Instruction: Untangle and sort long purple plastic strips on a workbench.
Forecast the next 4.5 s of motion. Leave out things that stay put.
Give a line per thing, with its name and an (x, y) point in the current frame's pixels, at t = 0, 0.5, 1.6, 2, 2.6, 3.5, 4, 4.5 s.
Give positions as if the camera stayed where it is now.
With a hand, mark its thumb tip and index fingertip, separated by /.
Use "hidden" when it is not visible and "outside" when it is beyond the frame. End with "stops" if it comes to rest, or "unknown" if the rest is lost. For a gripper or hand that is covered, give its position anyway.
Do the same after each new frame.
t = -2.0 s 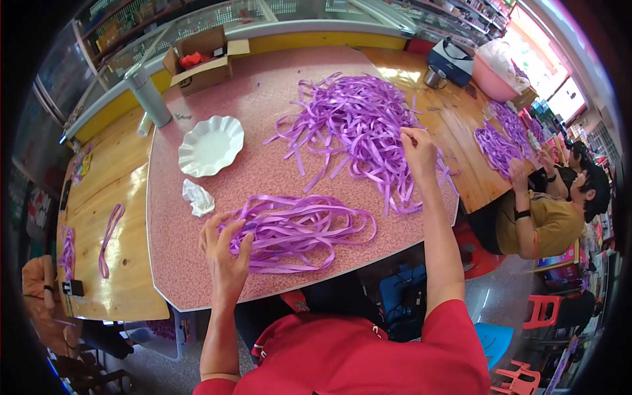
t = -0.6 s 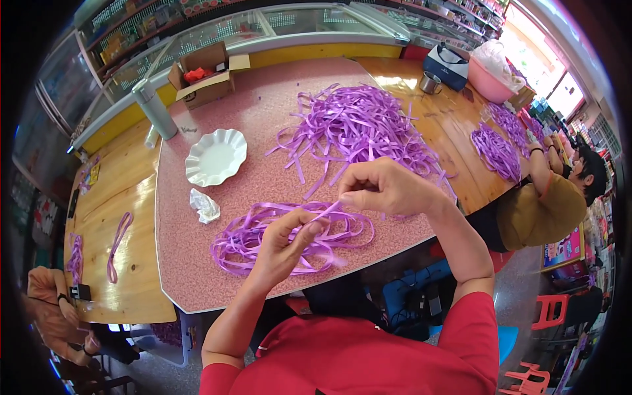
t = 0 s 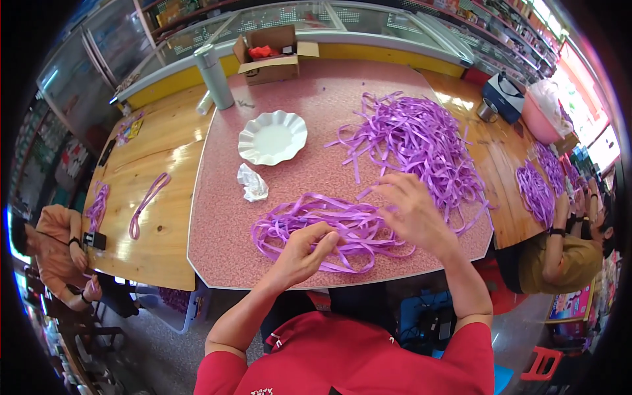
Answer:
long purple strip: (354, 225) (328, 212) (349, 218) (353, 223) (342, 228) (336, 226) (340, 228) (341, 231)
left hand: (336, 235)/(342, 238) (318, 203)/(322, 209) (345, 213)/(343, 231) (342, 225)/(340, 231) (339, 236)/(333, 232) (327, 220)/(336, 222) (336, 227)/(335, 226) (339, 231)/(334, 228)
right hand: (376, 212)/(378, 196) (341, 216)/(340, 209) (358, 226)/(356, 221) (365, 224)/(360, 216) (350, 227)/(348, 228) stops

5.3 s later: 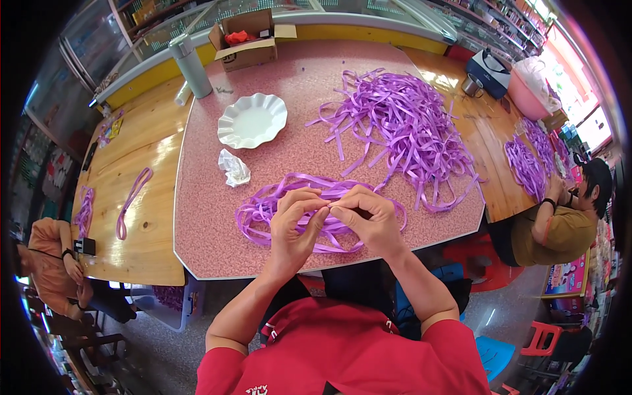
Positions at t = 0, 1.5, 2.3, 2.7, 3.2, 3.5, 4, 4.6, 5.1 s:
long purple strip: (329, 208) (328, 208) (335, 209) (338, 210) (346, 223) (329, 238) (341, 228) (352, 228) (458, 185)
left hand: (325, 212)/(323, 204) (320, 211)/(318, 205) (332, 218)/(329, 211) (332, 217)/(329, 210) (343, 228)/(339, 218) (321, 245)/(316, 242) (331, 236)/(328, 226) (324, 245)/(334, 231) (392, 164)/(402, 151)
right hand: (336, 210)/(334, 208) (335, 212)/(331, 201) (341, 214)/(337, 208) (346, 214)/(344, 208) (353, 223)/(352, 220) (343, 237)/(348, 234) (348, 227)/(356, 225) (370, 236)/(371, 237) (547, 232)/(536, 237)

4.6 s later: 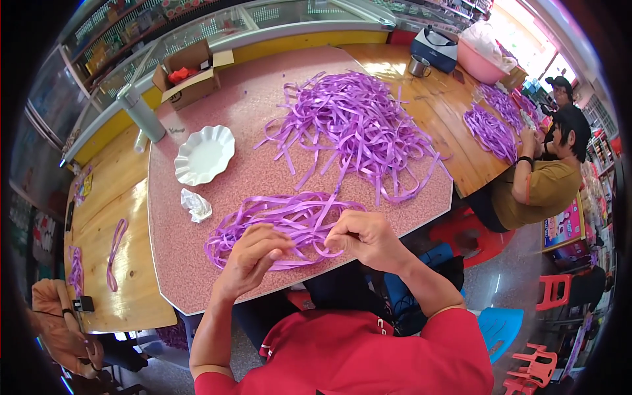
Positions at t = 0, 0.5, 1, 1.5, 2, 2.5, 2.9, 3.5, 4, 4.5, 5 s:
long purple strip: (310, 240) (409, 173) (358, 188) (339, 192) (386, 178) (333, 194) (288, 224) (281, 228) (287, 227) (297, 227) (295, 227)
left hand: (288, 262)/(294, 246) (340, 168)/(347, 152) (239, 196)/(239, 192) (268, 200)/(266, 196) (344, 215)/(348, 210) (222, 224)/(227, 230) (279, 227)/(282, 233) (268, 225)/(276, 233) (280, 222)/(289, 235) (288, 242)/(283, 242) (295, 239)/(291, 236)
right hand: (328, 245)/(330, 244) (519, 196)/(508, 204) (492, 166)/(486, 164) (394, 139)/(392, 144) (475, 128)/(460, 127) (429, 143)/(430, 137) (296, 233)/(286, 214) (292, 234)/(287, 228) (298, 231)/(292, 225) (308, 221)/(304, 215) (298, 227)/(294, 230)

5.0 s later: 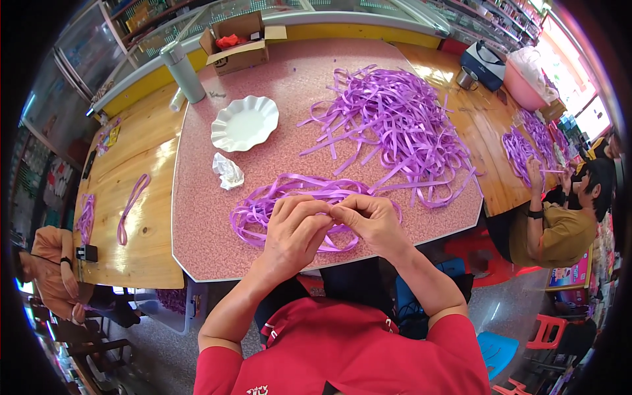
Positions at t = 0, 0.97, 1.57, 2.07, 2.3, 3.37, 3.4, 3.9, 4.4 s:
left hand: (329, 223)/(327, 219) (316, 214)/(315, 205) (322, 214)/(317, 209) (317, 214)/(321, 209) (320, 212)/(317, 206) (324, 211)/(324, 206) stops
right hand: (334, 211)/(329, 213) (329, 221)/(325, 207) (332, 210)/(329, 210) (335, 203)/(333, 208) (332, 202)/(330, 206) (338, 199)/(334, 207) (338, 199)/(334, 206) (334, 212)/(329, 208) (337, 213)/(334, 209)

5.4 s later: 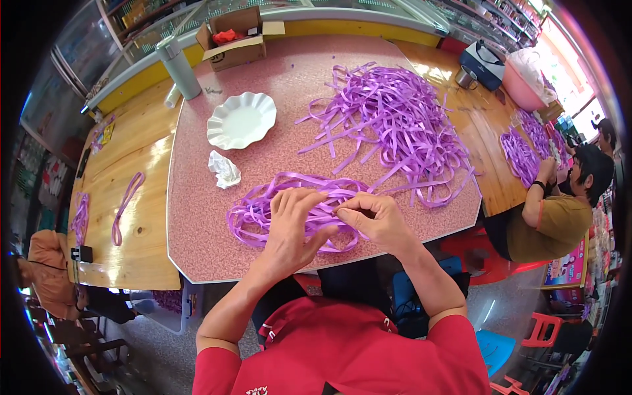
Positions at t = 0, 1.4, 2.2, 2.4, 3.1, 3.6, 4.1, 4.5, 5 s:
long purple strip: (334, 211) (322, 201) (336, 231) (324, 219) (322, 195) (335, 215) (341, 200) (356, 195) (374, 227)
left hand: (328, 217)/(323, 207) (263, 215)/(255, 199) (316, 239)/(327, 225) (270, 224)/(271, 219) (171, 206)/(176, 211) (306, 236)/(318, 237) (355, 193)/(379, 186) (227, 175)/(244, 163) (290, 196)/(309, 189)
right hand: (340, 213)/(335, 212) (374, 205)/(371, 194) (348, 240)/(342, 234) (376, 227)/(371, 219) (444, 195)/(441, 192) (444, 211)/(440, 200) (427, 225)/(423, 214) (499, 218)/(496, 206) (480, 200)/(473, 189)

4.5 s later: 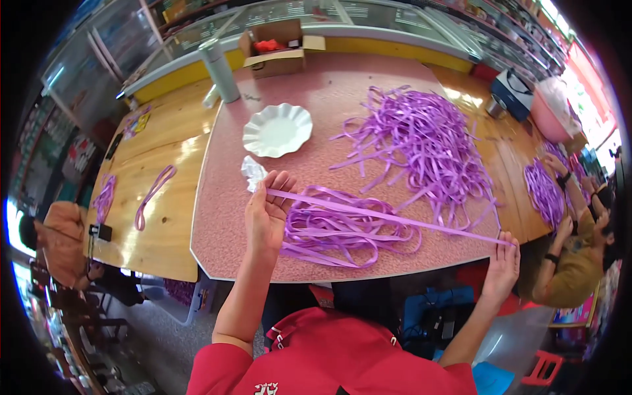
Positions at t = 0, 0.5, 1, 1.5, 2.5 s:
long purple strip: (380, 215) (394, 247) (353, 236) (361, 227) (365, 236)
left hand: (259, 182)/(277, 172) (319, 209)/(337, 205) (357, 246)/(357, 241) (357, 235)/(359, 228) (361, 243)/(364, 234)
right hand: (514, 250)/(512, 238) (497, 231)/(491, 219) (360, 241)/(356, 230) (370, 229)/(365, 219) (372, 238)/(373, 229)

